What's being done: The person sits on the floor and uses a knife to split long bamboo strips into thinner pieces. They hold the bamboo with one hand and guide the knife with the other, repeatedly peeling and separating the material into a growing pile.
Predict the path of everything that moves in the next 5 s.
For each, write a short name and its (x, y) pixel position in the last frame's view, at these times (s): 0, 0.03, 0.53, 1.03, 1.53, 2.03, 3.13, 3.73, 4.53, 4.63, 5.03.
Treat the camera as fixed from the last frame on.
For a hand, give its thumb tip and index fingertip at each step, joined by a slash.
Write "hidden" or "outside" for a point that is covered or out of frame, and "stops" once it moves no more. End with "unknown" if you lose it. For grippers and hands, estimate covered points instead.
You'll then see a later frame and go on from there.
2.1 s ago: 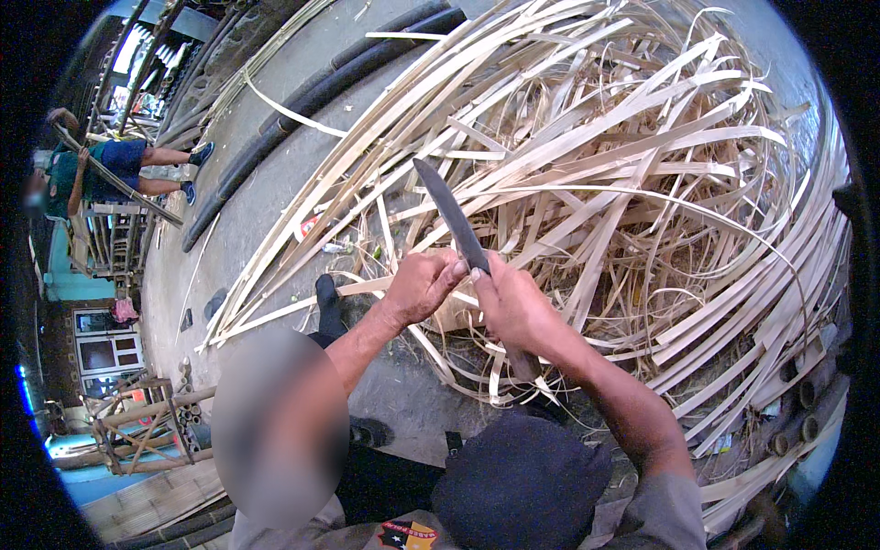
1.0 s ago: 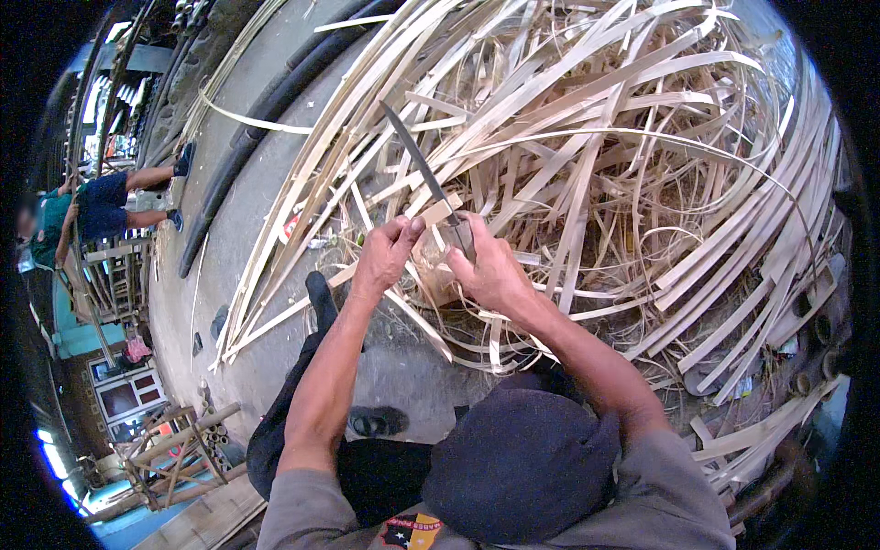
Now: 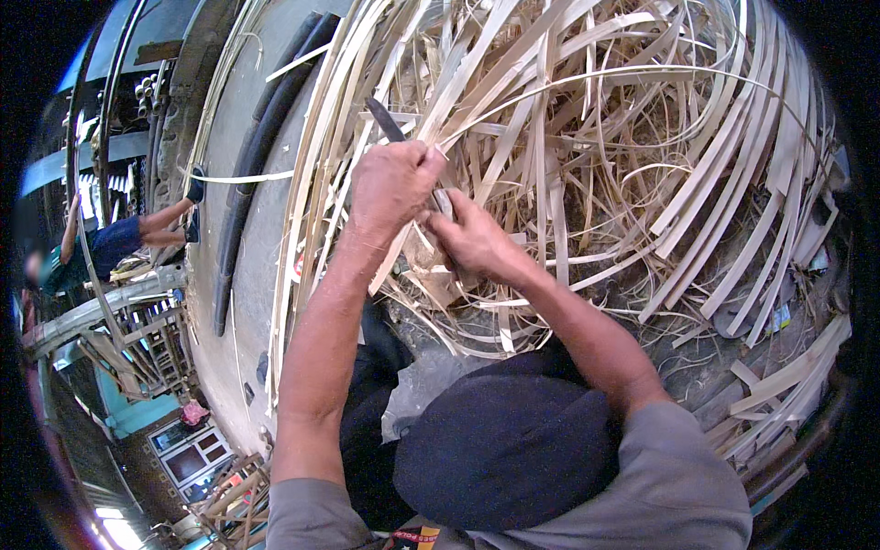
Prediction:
knife with wooden handle: (435, 190) (435, 191) (427, 204) (435, 214) (441, 198) (445, 193) (432, 229) (443, 231) (444, 226) (499, 160) (437, 235)
long pale bamboo strip: (435, 151) (432, 153) (422, 157) (423, 151) (407, 144) (405, 143) (415, 139) (431, 144) (419, 152) (414, 151) (413, 157)
left hand: (442, 147)/(417, 163) (436, 146)/(414, 163) (423, 151)/(404, 171) (424, 150)/(406, 168) (405, 146)/(389, 164) (403, 146)/(386, 163) (418, 144)/(396, 161) (427, 135)/(407, 152) (418, 152)/(400, 168) (414, 152)/(397, 168) (413, 160)/(395, 174)
right hand: (429, 213)/(441, 212) (428, 212)/(438, 215) (436, 216)/(430, 234) (441, 223)/(430, 245) (450, 210)/(445, 230) (458, 208)/(449, 222) (438, 248)/(436, 265) (448, 238)/(440, 252) (461, 223)/(444, 249) (515, 195)/(487, 210) (452, 239)/(432, 262)

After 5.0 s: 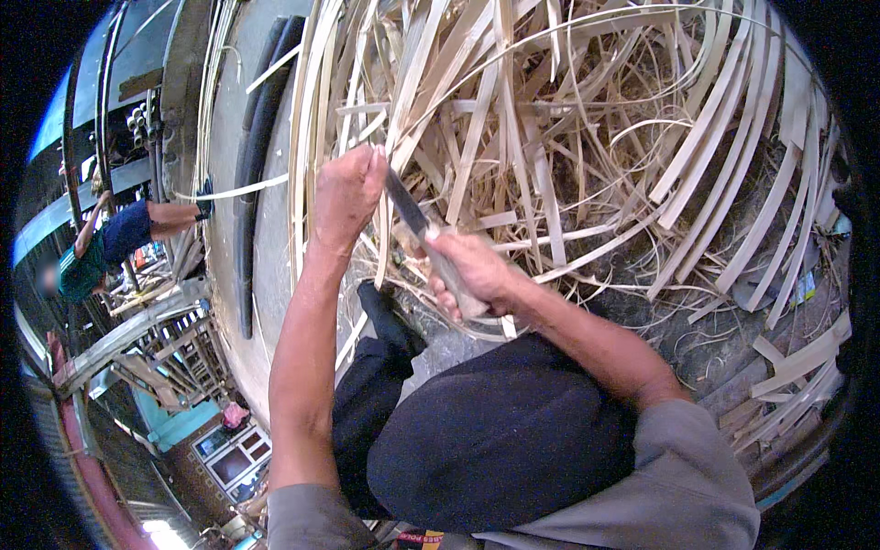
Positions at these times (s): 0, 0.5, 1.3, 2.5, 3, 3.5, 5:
knife with wooden handle: (418, 224) (421, 227) (418, 236) (380, 199) (344, 195) (421, 143) (393, 238)
long pale bamboo strip: (382, 148) (393, 152) (391, 149) (356, 206) (402, 99) (300, 188) (332, 195)
left hand: (381, 151)/(368, 168) (391, 151)/(375, 167) (395, 151)/(380, 151) (280, 175)/(314, 194) (402, 84)/(389, 126) (176, 139)/(236, 162) (257, 74)/(301, 111)
right hand: (432, 227)/(418, 253) (430, 236)/(425, 256) (424, 257)/(441, 265) (383, 212)/(379, 213) (371, 229)/(379, 242) (413, 161)/(397, 153) (391, 243)/(397, 246)

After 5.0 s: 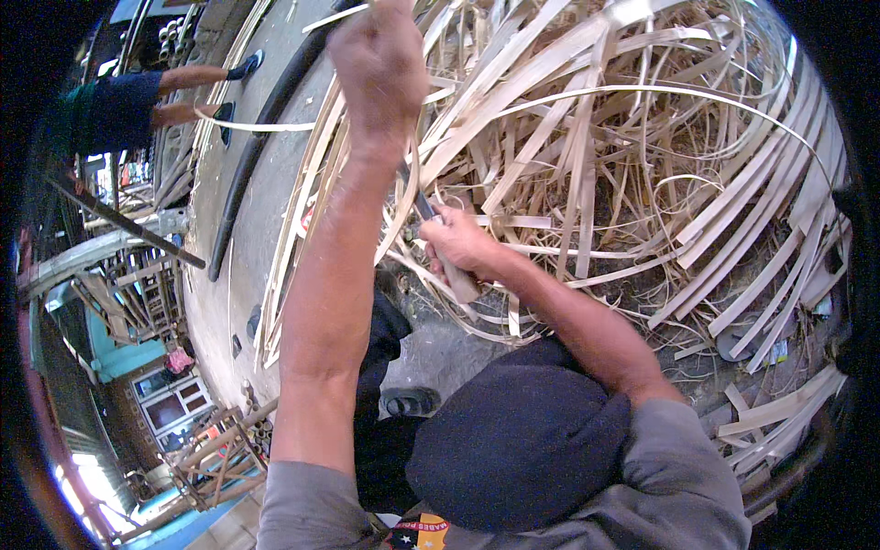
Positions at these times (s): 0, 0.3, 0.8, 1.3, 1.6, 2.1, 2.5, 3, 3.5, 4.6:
knife with wooden handle: (428, 212) (452, 201) (473, 193) (448, 219) (449, 203) (446, 237) (445, 234) (376, 198) (401, 232) (430, 162)
long pale bamboo strip: (413, 144) (470, 63) (432, 142) (438, 149) (424, 138) (418, 165) (425, 95) (301, 106) (419, 50) (331, 210)
left hand: outside/(411, 52) (509, 54)/(490, 76) outside/(418, 26) outside/(421, 22) outside outside/(380, 3) (456, 77)/(436, 112) (310, 83)/(329, 140) (424, 77)/(404, 106) (251, 31)/(281, 92)
right hand: (427, 216)/(427, 222) (445, 219)/(449, 210) (480, 200)/(484, 228) (452, 239)/(461, 272) (458, 233)/(463, 258) (442, 250)/(452, 270) (445, 257)/(463, 248) (373, 217)/(363, 209) (379, 205)/(385, 222) (433, 173)/(425, 182)

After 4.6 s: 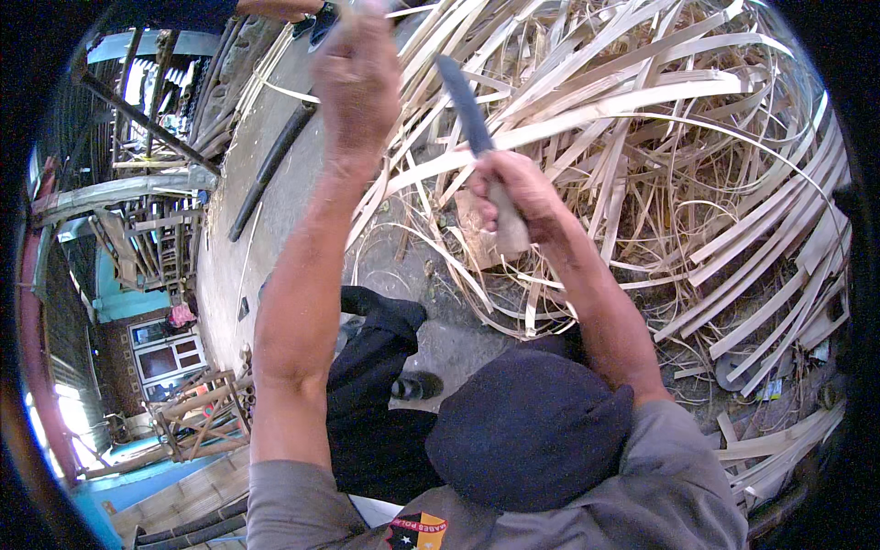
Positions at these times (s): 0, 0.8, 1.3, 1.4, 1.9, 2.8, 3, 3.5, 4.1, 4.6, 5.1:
knife with wooden handle: (483, 151) (517, 197) (459, 219) (461, 217) (513, 140) (623, 111) (441, 232) (437, 232) (456, 227) (404, 156) (392, 138)
long pale bamboo strip: (392, 172) (557, 76) (463, 14) (494, 15) (436, 162) (416, 162) (419, 175) (424, 166) (459, 108) (437, 111) (415, 113)
left hand: outside/(374, 58) (572, 78)/(547, 116) outside/(490, 48) (518, 3)/(501, 58) outside/(428, 38) outside/(405, 34) outside/(414, 35) outside/(402, 42) (466, 121)/(461, 136) (429, 114)/(432, 136) (409, 116)/(416, 149)
right hand: (483, 161)/(475, 169) (515, 206)/(515, 222) (455, 240)/(459, 210) (462, 236)/(467, 200) (525, 184)/(505, 204) (564, 177)/(539, 190) (440, 257)/(436, 253) (443, 240)/(444, 259) (457, 242)/(462, 243) (424, 197)/(417, 203) (429, 197)/(427, 208)

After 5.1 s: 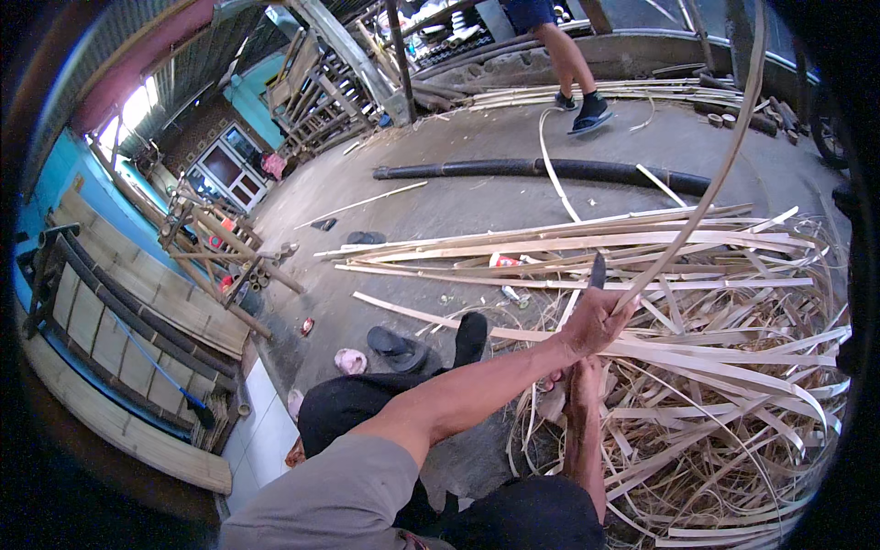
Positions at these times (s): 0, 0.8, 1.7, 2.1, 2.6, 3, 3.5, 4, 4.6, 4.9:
knife with wooden handle: (595, 282) (689, 266) (669, 305) (653, 340) (657, 318) (666, 321) (781, 258) (684, 297) (668, 379) (678, 367)
long pale bamboo strip: (633, 293) (782, 174) (751, 204) (719, 232) (670, 202) (588, 249) (629, 274) (612, 288) (746, 329) (746, 283)
left hand: (641, 303)/(616, 320) (798, 206)/(752, 188) (774, 217)/(728, 235) (742, 236)/(704, 276) (702, 204)/(673, 258) (565, 118)/(576, 181) (622, 136)/(611, 201) (647, 155)/(639, 212) (748, 341)/(726, 327) (760, 286)/(732, 311)
right hand: (575, 344)/(564, 348) (685, 224)/(670, 237) (675, 272)/(662, 284) (655, 312)/(646, 320) (648, 320)/(639, 319) (657, 323)/(647, 308) (771, 239)/(759, 252) (678, 289)/(657, 307) (674, 357)/(659, 364) (683, 349)/(672, 356)

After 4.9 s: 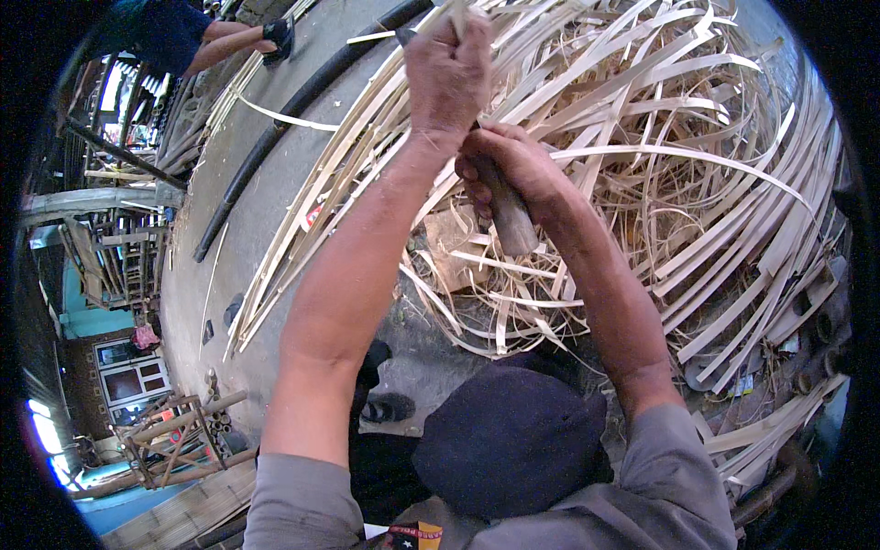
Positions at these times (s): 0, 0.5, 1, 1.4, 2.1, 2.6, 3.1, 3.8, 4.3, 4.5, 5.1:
knife with wooden handle: (477, 151) (496, 134) (415, 217) (427, 229) (410, 244) (416, 231) (416, 246) (406, 264) (411, 243) (374, 226) (419, 167)
long pale bamboo strip: (458, 22) (369, 125) (401, 164) (389, 179) (383, 188) (381, 176) (388, 190) (375, 183) (409, 122) (353, 66) (286, 182)
left hand: (474, 9)/(475, 56) (278, 24)/(323, 62) outside/(405, 28) outside/(406, 52) outside/(361, 63) outside/(359, 55) (335, 2)/(364, 65) (323, 3)/(350, 66) (424, 116)/(412, 146) (374, 52)/(373, 100) (187, 96)/(219, 141)
right hand: (463, 133)/(461, 149) (488, 133)/(486, 142) (408, 234)/(420, 198) (415, 240)/(414, 213) (407, 261)/(422, 287) (419, 250)/(427, 276) (407, 246)/(414, 268) (401, 278)/(408, 295) (396, 249)/(399, 243) (350, 190)/(356, 210) (411, 171)/(396, 170)

